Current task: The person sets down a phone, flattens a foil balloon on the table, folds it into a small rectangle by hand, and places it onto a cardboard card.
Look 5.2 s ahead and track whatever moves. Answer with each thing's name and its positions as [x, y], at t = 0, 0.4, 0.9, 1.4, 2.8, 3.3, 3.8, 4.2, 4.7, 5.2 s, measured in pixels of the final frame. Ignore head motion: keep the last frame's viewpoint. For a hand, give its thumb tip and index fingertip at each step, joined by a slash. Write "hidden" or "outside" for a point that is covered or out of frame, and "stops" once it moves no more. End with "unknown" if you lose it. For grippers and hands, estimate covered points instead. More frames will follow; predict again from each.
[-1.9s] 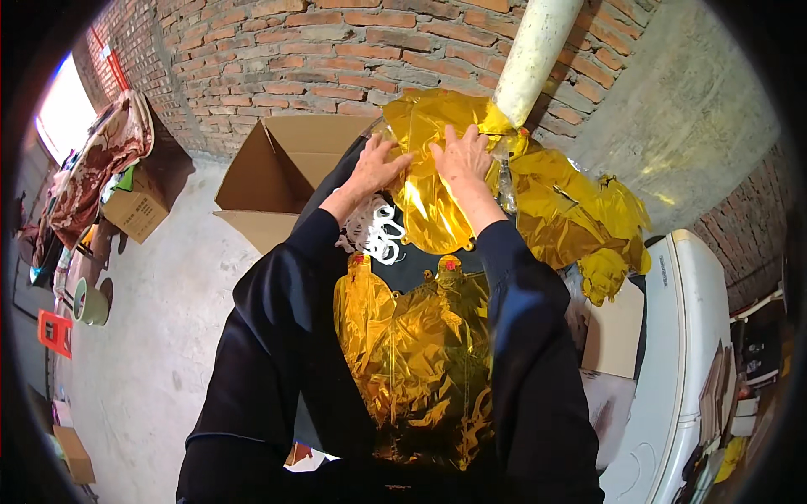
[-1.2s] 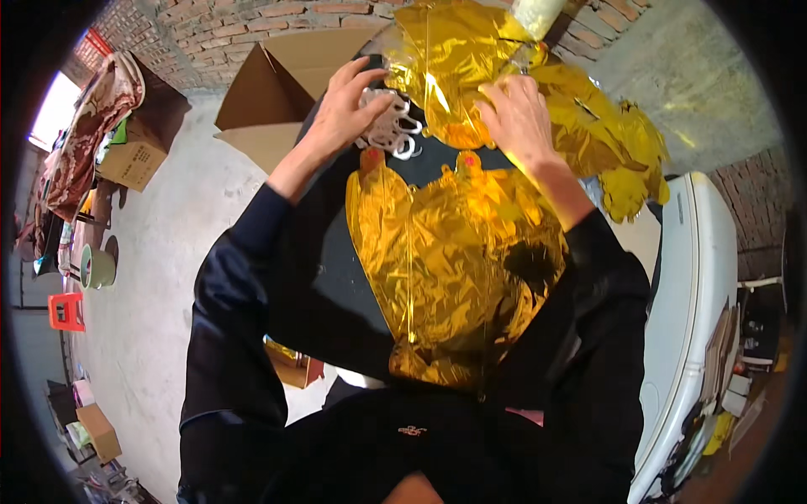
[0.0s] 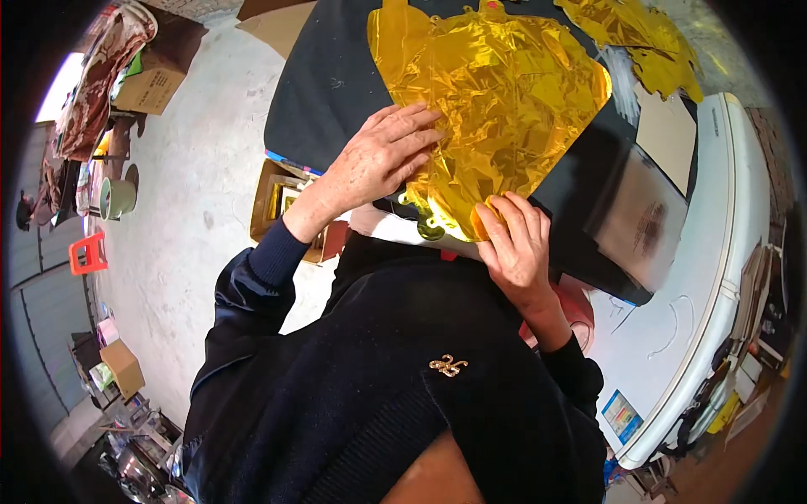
left hand: [424, 159]/[441, 133] [397, 194]/[401, 183] [420, 210]/[426, 228] [417, 206]/[434, 231] [430, 221]/[423, 212] [436, 216]/[460, 201] [470, 164]/[470, 151] [461, 186]/[482, 182] [442, 207]/[467, 202] [448, 208]/[472, 201]
right hand: [489, 236]/[483, 207] [486, 229]/[479, 208] [467, 216]/[463, 197] [456, 240]/[456, 202] [471, 240]/[476, 188] [489, 234]/[496, 194] [485, 228]/[490, 203] [482, 229]/[486, 222] [553, 168]/[553, 152] [549, 109]/[556, 98]

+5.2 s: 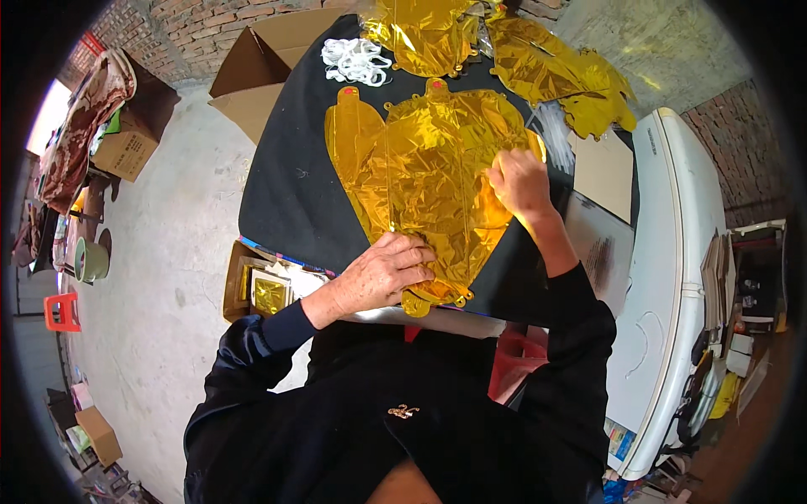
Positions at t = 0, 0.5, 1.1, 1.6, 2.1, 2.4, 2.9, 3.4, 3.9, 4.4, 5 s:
left hand: [409, 282]/[430, 274] [415, 291]/[434, 279] [422, 296]/[436, 280] [405, 289]/[435, 278] [405, 284]/[433, 276] [403, 285]/[435, 275] [421, 202]/[436, 157] [450, 204]/[452, 161] [407, 267]/[426, 226] [395, 299]/[392, 314] [409, 296]/[414, 319]
right hand: [494, 176]/[499, 164] [455, 117]/[462, 87] [462, 116]/[460, 99] [460, 94]/[445, 80] [439, 192]/[430, 156] [442, 195]/[435, 157] [436, 210]/[430, 169] [442, 206]/[440, 168] [436, 306]/[438, 259] [444, 297]/[439, 276] [437, 294]/[430, 279]

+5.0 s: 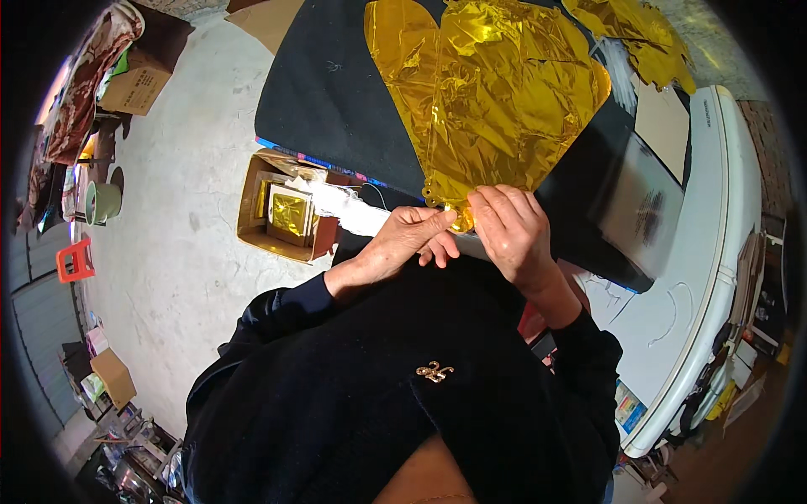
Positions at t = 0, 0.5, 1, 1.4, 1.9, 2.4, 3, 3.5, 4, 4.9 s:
left hand: [449, 211]/[451, 239] [429, 186]/[416, 192] [505, 114]/[503, 69] [508, 119]/[508, 73] [509, 120]/[508, 75] [509, 120]/[508, 75] [511, 119]/[508, 74] [505, 120]/[488, 94] [476, 99]/[474, 52] [497, 112]/[508, 74]
right hand: [481, 213]/[475, 193] [477, 221]/[476, 193] [544, 175]/[547, 132] [556, 123]/[570, 114] [554, 107]/[568, 103] [531, 94]/[544, 94] [530, 120]/[529, 104] [525, 120]/[524, 92] [524, 121]/[526, 93] [516, 121]/[512, 95]

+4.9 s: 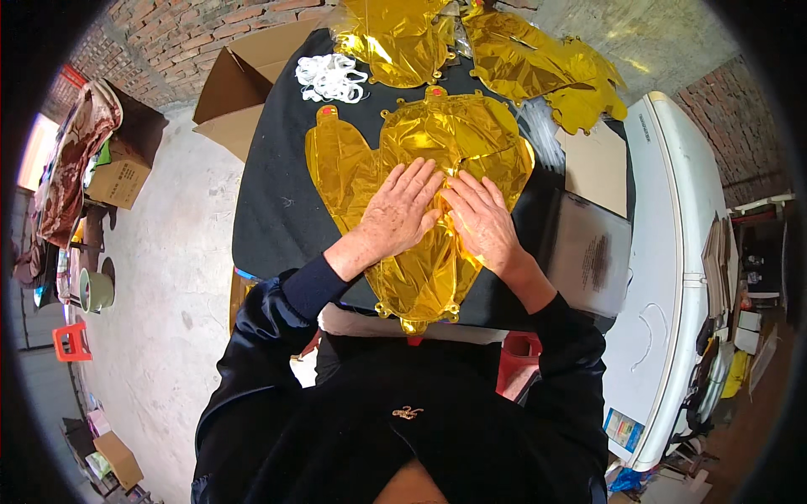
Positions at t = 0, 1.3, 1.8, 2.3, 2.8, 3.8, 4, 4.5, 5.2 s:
right hand: [454, 214]/[447, 191] [496, 120]/[506, 119] [473, 75]/[473, 80] [459, 132]/[457, 128] [450, 151]/[441, 132] [443, 161]/[434, 134] [446, 161]/[438, 136] [448, 148]/[442, 122] [525, 168]/[539, 142]

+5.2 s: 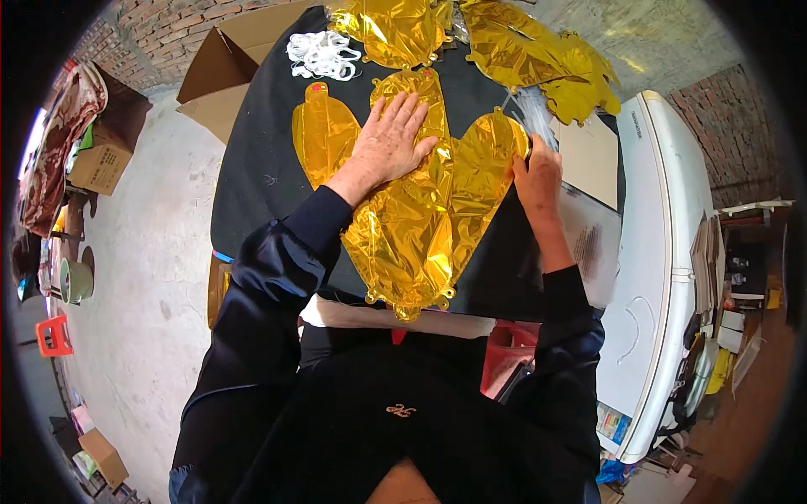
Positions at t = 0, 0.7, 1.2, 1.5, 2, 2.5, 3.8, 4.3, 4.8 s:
right hand: [517, 156]/[533, 131] [505, 159]/[526, 145] [491, 171]/[489, 151] [462, 194]/[468, 161] [427, 207]/[439, 164] [415, 209]/[422, 168] [407, 221]/[412, 172] [407, 225]/[412, 177] [424, 323]/[432, 264]

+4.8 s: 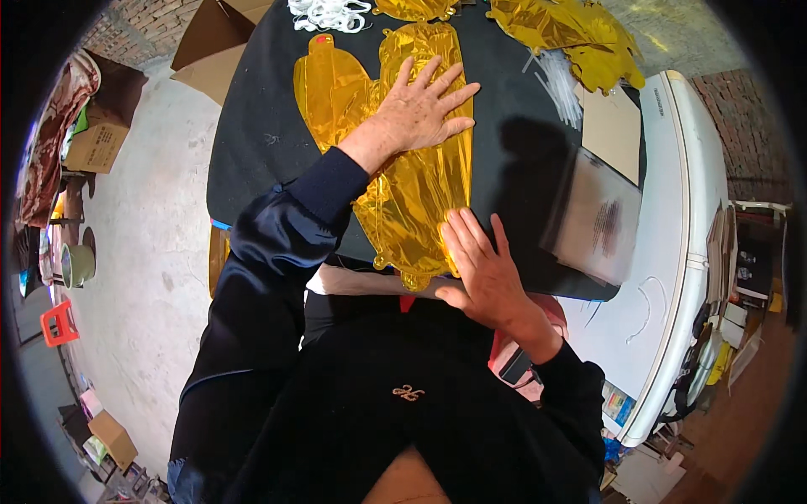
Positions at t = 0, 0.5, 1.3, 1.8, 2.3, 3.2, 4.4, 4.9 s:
gold foil balloon: [407, 151] [411, 150] [400, 145] [418, 144] [422, 146] stops
left hand: [470, 124]/[476, 84] [460, 121]/[475, 81] [327, 131]/[284, 94] [382, 100]/[364, 76] [426, 129]/[413, 110] [441, 173]/[426, 122] [466, 195]/[454, 140] [448, 180]/[454, 138]
right hand: [437, 291]/[447, 227] [458, 95]/[469, 62] [417, 113]/[427, 81] [419, 113]/[422, 84] [435, 99]/[449, 84] [436, 58]/[448, 52] [438, 62]/[445, 57] [470, 106]/[472, 81]

